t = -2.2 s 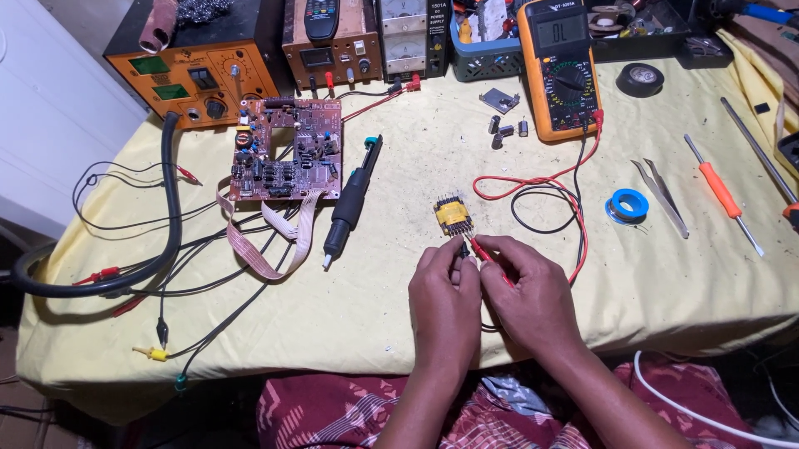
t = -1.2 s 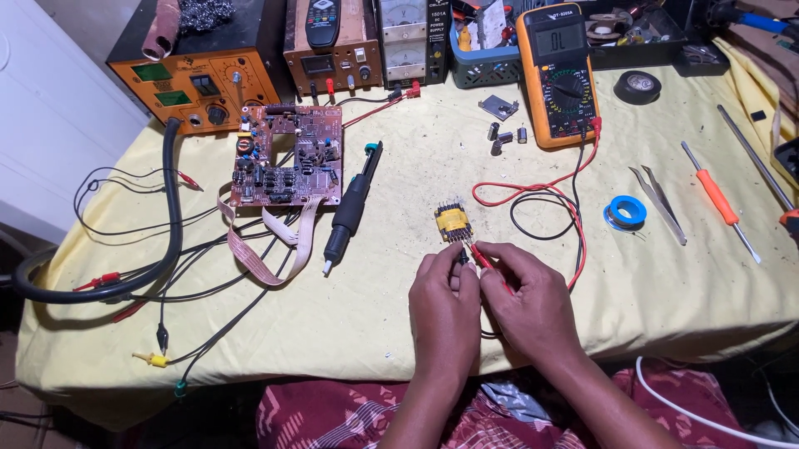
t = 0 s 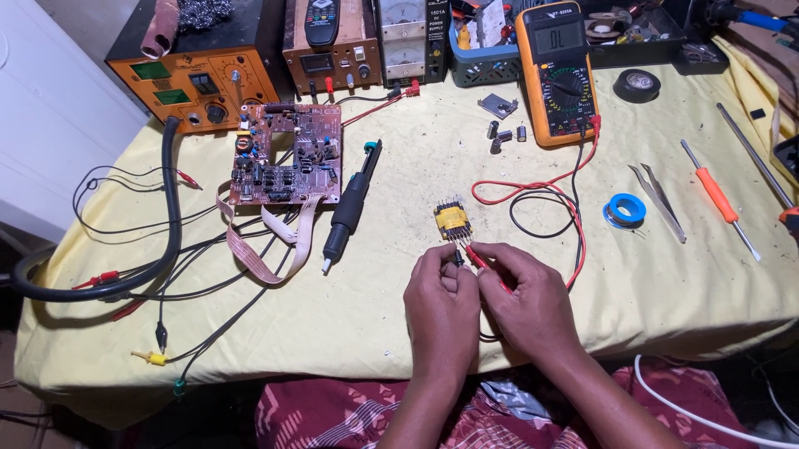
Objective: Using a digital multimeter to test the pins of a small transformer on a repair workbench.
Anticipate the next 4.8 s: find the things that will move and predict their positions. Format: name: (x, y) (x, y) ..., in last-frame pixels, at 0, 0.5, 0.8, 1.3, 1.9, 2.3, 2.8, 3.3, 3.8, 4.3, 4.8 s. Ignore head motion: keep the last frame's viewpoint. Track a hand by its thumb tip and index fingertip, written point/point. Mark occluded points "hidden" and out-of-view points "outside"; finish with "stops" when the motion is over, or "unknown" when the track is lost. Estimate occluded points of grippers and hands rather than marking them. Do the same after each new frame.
red multimeter probe: (479, 262) (478, 262) (478, 262) (478, 261) (478, 259) (479, 259) (479, 258) (480, 251) (481, 251) (498, 237) (497, 224)
black multimeter probe: (457, 259) (457, 259) (459, 259) (461, 258) (458, 263) (458, 264) (461, 266) (463, 266) (463, 266) (455, 242) (445, 236)
left hand: (458, 271)/(458, 252) (457, 269)/(458, 249) (456, 268)/(459, 249) (458, 271)/(469, 249) (462, 269)/(473, 256) (462, 270)/(474, 257) (462, 272)/(475, 257) (466, 275)/(475, 250) (468, 274)/(479, 255) (461, 262)/(458, 241) (461, 262)/(470, 249)
right hand: (487, 271)/(470, 249) (486, 270)/(469, 250) (484, 272)/(469, 249) (487, 271)/(468, 247) (488, 273)/(471, 250) (487, 274)/(471, 250) (487, 273)/(469, 251) (492, 265)/(475, 246) (493, 265)/(476, 246) (497, 254)/(499, 221) (497, 254)/(481, 236)

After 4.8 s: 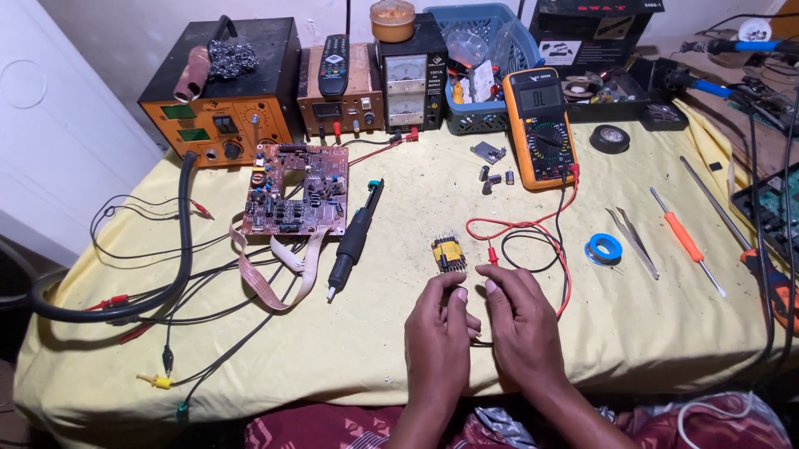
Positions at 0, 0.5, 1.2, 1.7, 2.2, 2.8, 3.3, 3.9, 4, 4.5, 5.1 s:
red multimeter probe: (492, 257) (486, 255) (485, 253) (492, 250) (511, 256) (515, 267) (517, 276) (522, 279) (521, 278) (518, 283) (514, 284)
black multimeter probe: (444, 267) (448, 290) (461, 297) (451, 287) (436, 285) (424, 280) (424, 284) (424, 279) (425, 280) (426, 286) (428, 289)
left hand: (459, 291)/(467, 280) (441, 297)/(463, 272) (455, 306)/(462, 266) (465, 292)/(464, 272) (447, 273)/(445, 254) (434, 265)/(427, 246) (438, 267)/(432, 247) (436, 270)/(429, 247) (439, 270)/(436, 253) (443, 272)/(447, 260) (445, 277)/(447, 263)
right hand: (492, 285)/(477, 267) (486, 283)/(471, 266) (486, 284)/(470, 266) (490, 280)/(476, 257) (529, 268)/(499, 223) (503, 270)/(496, 256) (499, 269)/(495, 273) (501, 271)/(494, 247) (500, 271)/(493, 247) (497, 274)/(487, 249) (493, 278)/(483, 257)

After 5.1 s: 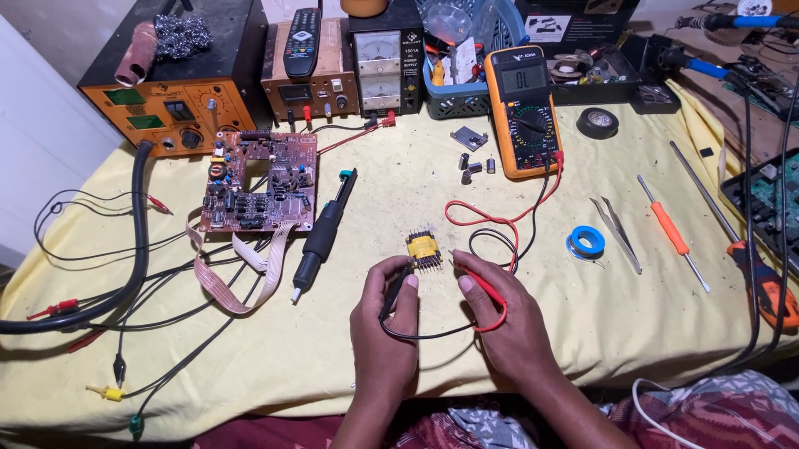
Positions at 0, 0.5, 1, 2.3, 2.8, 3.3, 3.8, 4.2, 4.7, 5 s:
left hand: (411, 278)/(414, 263) (409, 276)/(412, 262) (407, 277)/(412, 263) (418, 282)/(420, 259) (417, 284)/(419, 263) (416, 284)/(419, 263) (423, 285)/(423, 268) (424, 286)/(426, 271) (425, 283)/(426, 270) (429, 275)/(429, 261)

